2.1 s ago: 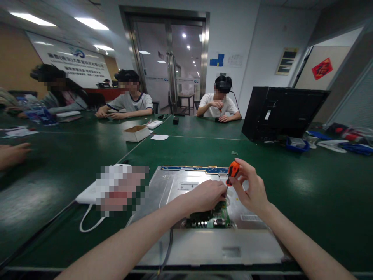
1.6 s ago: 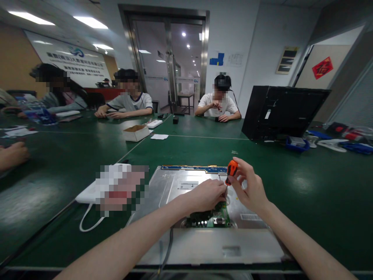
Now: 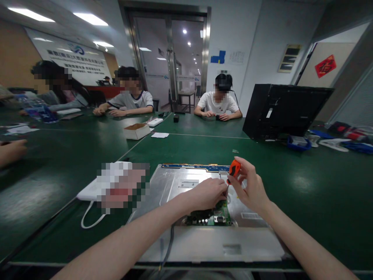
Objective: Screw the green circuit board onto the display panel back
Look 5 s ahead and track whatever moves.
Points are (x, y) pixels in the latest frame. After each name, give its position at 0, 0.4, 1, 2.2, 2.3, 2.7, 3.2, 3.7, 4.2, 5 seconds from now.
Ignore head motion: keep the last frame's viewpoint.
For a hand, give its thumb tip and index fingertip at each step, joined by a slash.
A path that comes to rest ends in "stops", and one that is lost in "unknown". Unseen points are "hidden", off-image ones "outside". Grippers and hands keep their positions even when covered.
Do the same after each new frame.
left hand: (224, 199)/(224, 197) (222, 198)/(223, 198) (223, 198)/(223, 197) (214, 182)/(216, 182) (206, 180)/(208, 180) (190, 184)/(191, 184) (211, 189)/(216, 194) (227, 215)/(230, 223) (226, 240)/(233, 228) (223, 236)/(229, 222)

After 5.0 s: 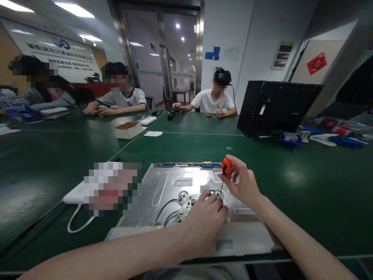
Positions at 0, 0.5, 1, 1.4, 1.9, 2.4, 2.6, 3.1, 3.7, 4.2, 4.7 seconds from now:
orange and black screwdriver: (226, 169) (225, 170) (224, 170) (227, 170) (247, 182) (241, 187) (242, 187) (236, 192) (234, 190) (231, 185) (232, 190)
left hand: (216, 232)/(222, 218) (224, 223)/(219, 215) (216, 222)/(218, 219) (215, 217)/(221, 220) (214, 219)/(223, 224) (215, 218)/(223, 221) (214, 219)/(224, 215) (213, 220)/(224, 217) (225, 239)/(231, 228) (231, 256)/(229, 231) (230, 257)/(229, 231)
right hand: (220, 174)/(224, 157) (220, 173)/(223, 156) (220, 174)/(223, 157) (222, 173)/(226, 157) (240, 187)/(254, 165) (235, 189)/(244, 171) (235, 189)/(244, 170) (228, 194)/(235, 175) (226, 192)/(233, 173) (227, 190)/(229, 170) (226, 190)/(230, 172)

